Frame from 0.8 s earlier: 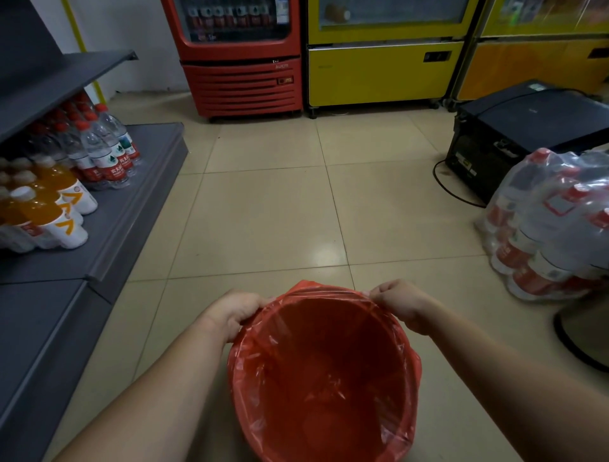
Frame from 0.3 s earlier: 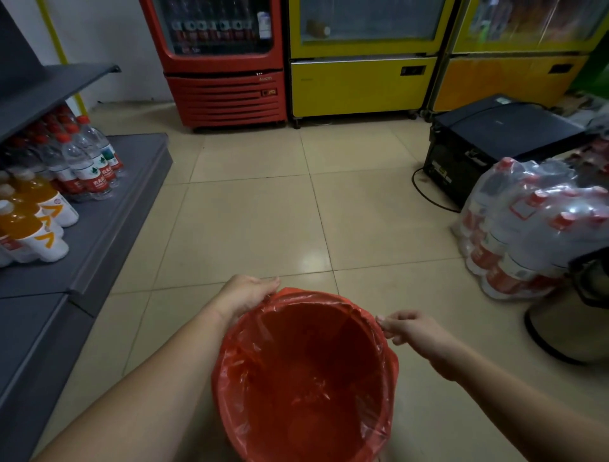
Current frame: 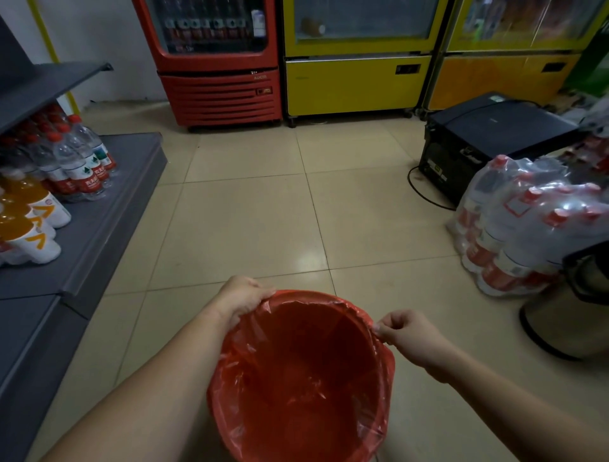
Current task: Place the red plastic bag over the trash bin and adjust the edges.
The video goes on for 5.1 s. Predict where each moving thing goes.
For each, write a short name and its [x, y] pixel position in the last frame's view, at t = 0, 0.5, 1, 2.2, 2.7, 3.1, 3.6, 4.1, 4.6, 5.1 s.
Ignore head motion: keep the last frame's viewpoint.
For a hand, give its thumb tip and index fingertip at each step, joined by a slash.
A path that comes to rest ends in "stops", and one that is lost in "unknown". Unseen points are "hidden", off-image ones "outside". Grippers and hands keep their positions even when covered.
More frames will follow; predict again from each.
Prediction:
left hand: [277, 292]/[267, 300] [247, 292]/[245, 302] [226, 431]/[228, 447] [210, 418]/[222, 426] [208, 429]/[219, 435] [261, 458]/outside outside outside outside [211, 324]/[211, 334]
right hand: [370, 325]/[379, 339] [381, 324]/[384, 339] [381, 390]/[386, 412] [392, 396]/[384, 415] [391, 399]/[387, 417] [363, 443]/outside [366, 444]/outside [369, 444]/outside [368, 453]/outside [380, 308]/[376, 313]

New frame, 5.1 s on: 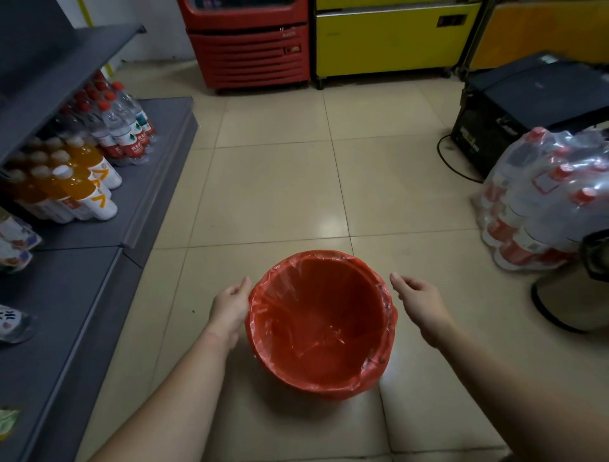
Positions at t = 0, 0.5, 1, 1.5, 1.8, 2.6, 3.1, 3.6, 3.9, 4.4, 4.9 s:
red plastic bag: [322, 324] [322, 326] [319, 329] [319, 331] [320, 331] [321, 330] [320, 330] [320, 331] [319, 332] [320, 346] [319, 348]
left hand: [248, 277]/[248, 285] [269, 285]/[269, 293] [267, 288]/[263, 297] [267, 289]/[261, 299] [266, 288]/[260, 298] [272, 285]/[266, 297] [265, 290]/[264, 306] [265, 294]/[260, 304] [278, 256]/[278, 268] [294, 268]/[289, 271] [297, 270]/[292, 275]
right hand: [393, 273]/[389, 277] [374, 274]/[377, 288] [381, 273]/[377, 290] [371, 278]/[368, 285] [379, 277]/[376, 284] [380, 278]/[378, 289] [381, 290]/[384, 304] [382, 294]/[381, 309] [370, 260]/[365, 273] [355, 271]/[358, 284] [344, 277]/[345, 282]

